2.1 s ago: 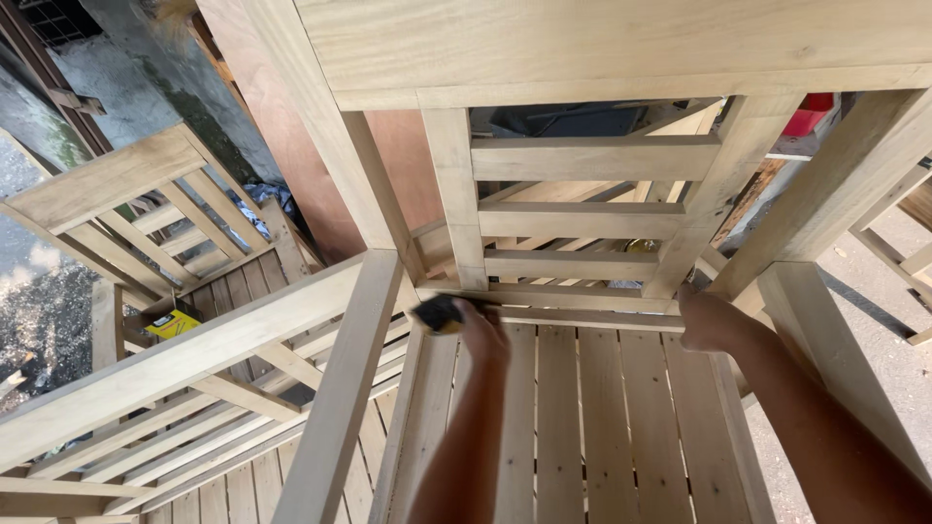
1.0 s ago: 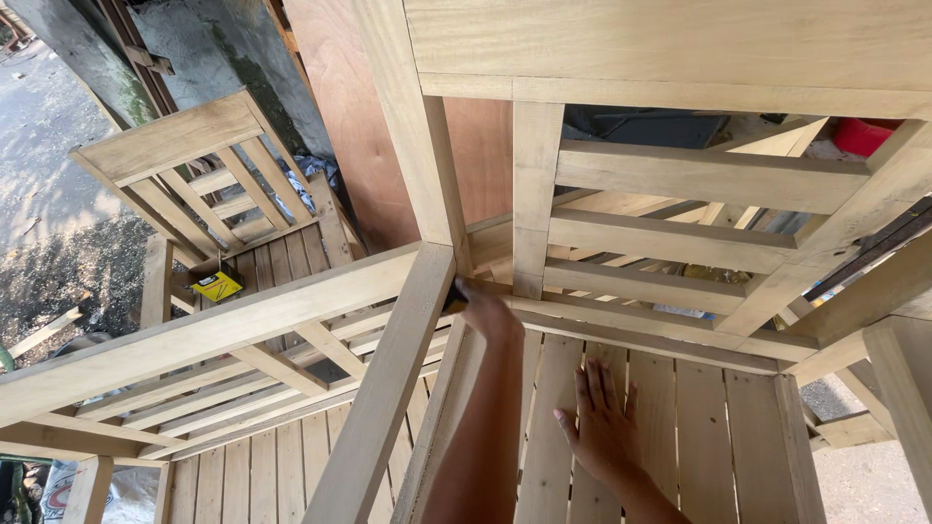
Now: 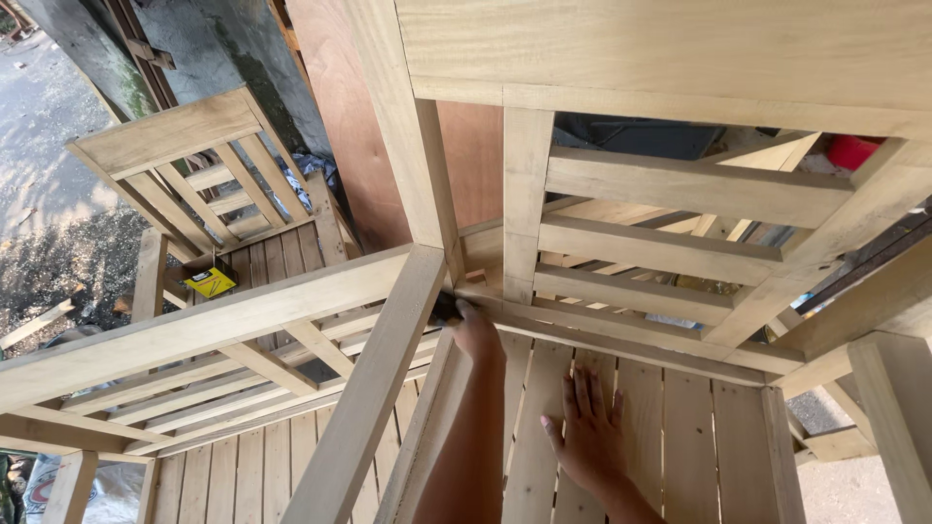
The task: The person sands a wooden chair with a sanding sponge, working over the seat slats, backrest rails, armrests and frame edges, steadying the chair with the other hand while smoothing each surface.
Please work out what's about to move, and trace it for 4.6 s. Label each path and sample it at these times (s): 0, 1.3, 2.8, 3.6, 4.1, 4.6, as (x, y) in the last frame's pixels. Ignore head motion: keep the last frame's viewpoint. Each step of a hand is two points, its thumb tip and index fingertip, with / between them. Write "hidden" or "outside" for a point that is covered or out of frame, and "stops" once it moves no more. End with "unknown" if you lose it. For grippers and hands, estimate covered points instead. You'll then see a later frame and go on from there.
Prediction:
dark sanding sponge: (447, 310) (480, 395) (471, 429) (503, 336) (549, 359) (633, 372)
left hand: (460, 294)/(474, 303) (479, 412)/(481, 377) (464, 443)/(478, 408) (479, 342)/(493, 314) (520, 357)/(532, 331) (610, 377)/(630, 351)
right hand: (547, 418)/(569, 370) (548, 412)/(568, 372) (542, 418)/(563, 378) (550, 435)/(566, 390) (627, 446)/(656, 407) (635, 446)/(660, 409)

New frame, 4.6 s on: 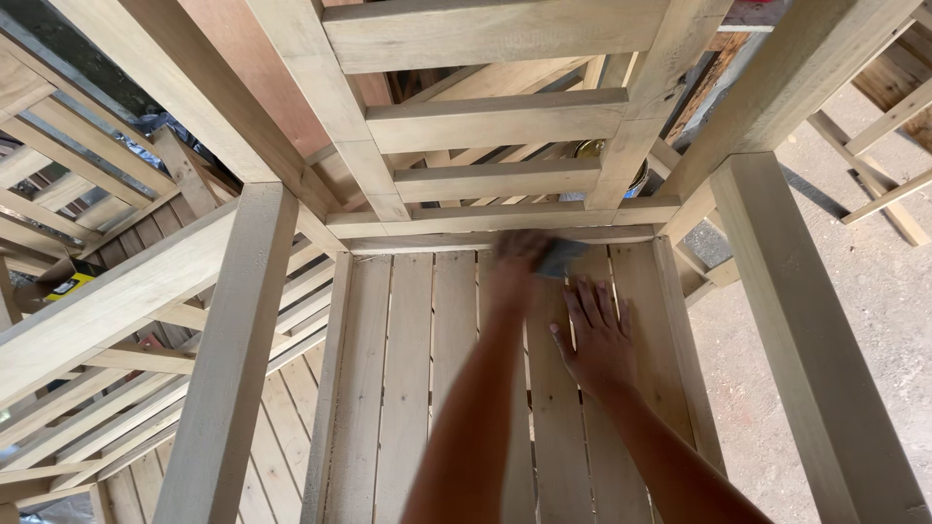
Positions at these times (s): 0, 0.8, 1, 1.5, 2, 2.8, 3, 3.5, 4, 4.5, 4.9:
dark sanding sponge: (546, 256) (396, 261) (544, 258) (527, 257) (510, 253) (501, 270) (496, 272) (508, 268) (544, 265) (576, 268) (631, 264)
left hand: (525, 267)/(540, 237) (416, 271)/(411, 245) (527, 277)/(530, 241) (510, 279)/(512, 235) (490, 265)/(484, 233) (488, 275)/(512, 246) (481, 279)/(502, 249) (504, 272)/(524, 245) (532, 276)/(557, 247) (566, 277)/(589, 249) (608, 267)/(632, 246)
right hand: (556, 324)/(573, 284) (571, 324)/(585, 288) (573, 323)/(584, 284) (574, 322)/(589, 289) (575, 319)/(587, 287) (603, 335)/(624, 302) stops

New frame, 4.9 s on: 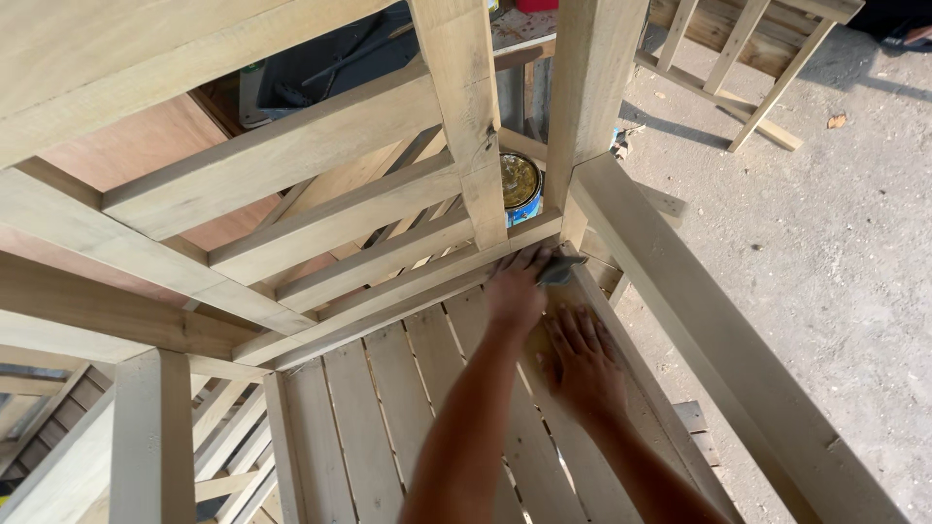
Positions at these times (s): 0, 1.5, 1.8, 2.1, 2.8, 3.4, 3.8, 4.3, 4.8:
dark sanding sponge: (550, 268) (464, 296) (423, 307) (460, 315) (462, 361) (427, 310) (478, 288) (494, 282) (515, 268)
left hand: (532, 277)/(545, 251) (457, 318)/(465, 280) (426, 320)/(427, 298) (457, 322)/(465, 293) (466, 348)/(462, 340) (450, 306)/(451, 279) (499, 287)/(508, 262) (516, 278)/(530, 258) (518, 270)/(525, 264)

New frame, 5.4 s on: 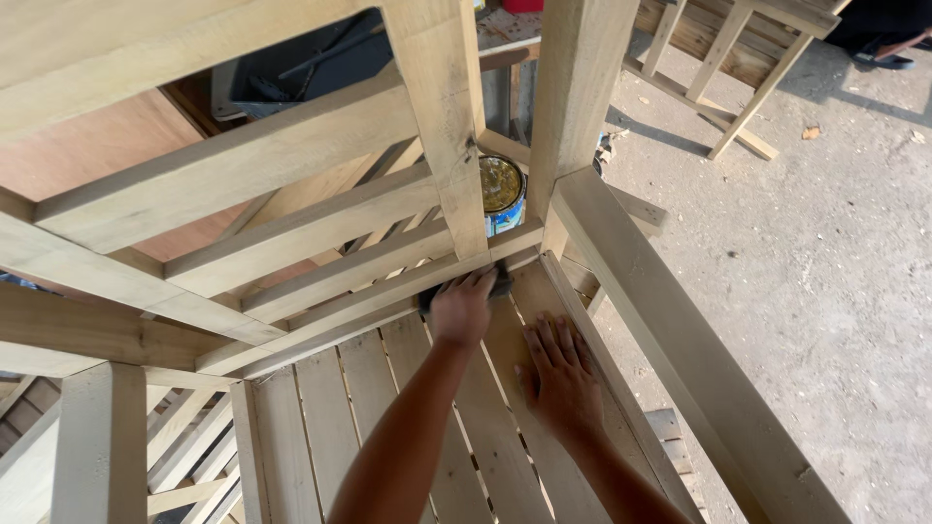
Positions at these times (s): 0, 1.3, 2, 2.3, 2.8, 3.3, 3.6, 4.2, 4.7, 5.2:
dark sanding sponge: (463, 293) (493, 271) (399, 306) (285, 363) (269, 372) (368, 325) (346, 335) (415, 311) (467, 287) (377, 324)
left hand: (486, 286)/(497, 271) (510, 279)/(522, 251) (426, 302)/(430, 276) (323, 344)/(312, 318) (300, 354)/(298, 327) (387, 324)/(391, 299) (366, 324)/(380, 305) (438, 320)/(446, 287) (484, 295)/(495, 268) (404, 313)/(399, 289)
right hand: (522, 365)/(533, 325) (520, 357)/(531, 318) (513, 356)/(527, 313) (449, 441)/(454, 384) (509, 356)/(513, 313) (535, 370)/(536, 326) (536, 372)/(537, 328) (533, 375)/(536, 332) (532, 375)/(536, 331) (535, 367)/(538, 323)

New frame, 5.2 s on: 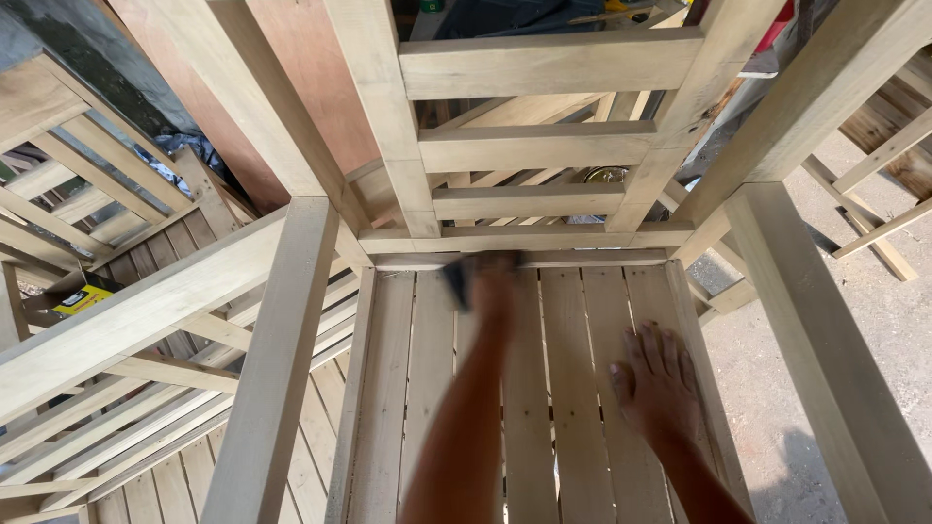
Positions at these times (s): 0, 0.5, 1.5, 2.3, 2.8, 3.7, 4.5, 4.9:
dark sanding sponge: (478, 277) (445, 281) (384, 297) (380, 359) (374, 391) (359, 405) (336, 480) (370, 475)
left hand: (506, 277)/(508, 254) (485, 266)/(473, 246) (384, 318)/(388, 285) (378, 377)/(383, 343) (378, 401)/(380, 361) (374, 405)/(372, 369) (362, 466)/(341, 441) (392, 488)/(389, 449)
right hand: (618, 365)/(635, 327) (620, 366)/(636, 328) (452, 401)/(458, 351) (436, 387)/(436, 337) (439, 385)/(437, 335) (448, 423)/(434, 377) (459, 433)/(442, 388) (460, 438)/(442, 391)

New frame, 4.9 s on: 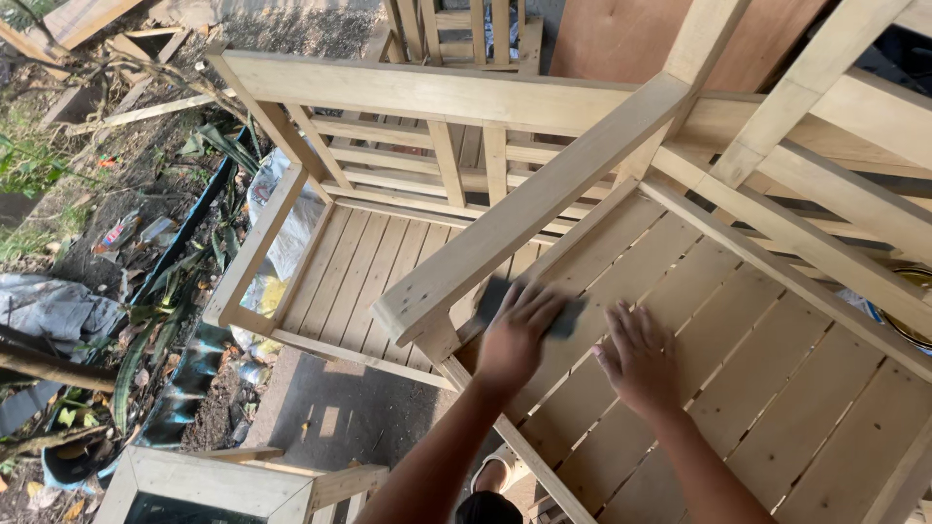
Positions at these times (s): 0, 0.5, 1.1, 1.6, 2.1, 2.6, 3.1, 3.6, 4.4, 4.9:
dark sanding sponge: (529, 307) (575, 284) (586, 279) (583, 280) (621, 249) (630, 247) (624, 245) (624, 248) (611, 272) (593, 286)
left hand: (534, 329)/(554, 303) (576, 305)/(591, 278) (580, 300)/(609, 277) (576, 301)/(605, 283) (617, 267)/(641, 250) (626, 260)/(655, 243) (623, 265)/(647, 250) (617, 264)/(643, 251) (602, 295)/(634, 274) (585, 301)/(615, 289)
right hand: (595, 348)/(611, 307) (603, 350)/(623, 315) (621, 352)/(639, 317) (629, 340)/(652, 307) (632, 345)/(659, 310) (632, 346)/(658, 313) (632, 346)/(660, 312) (632, 349)/(661, 316) (645, 347)/(670, 320) (711, 346)/(745, 323)

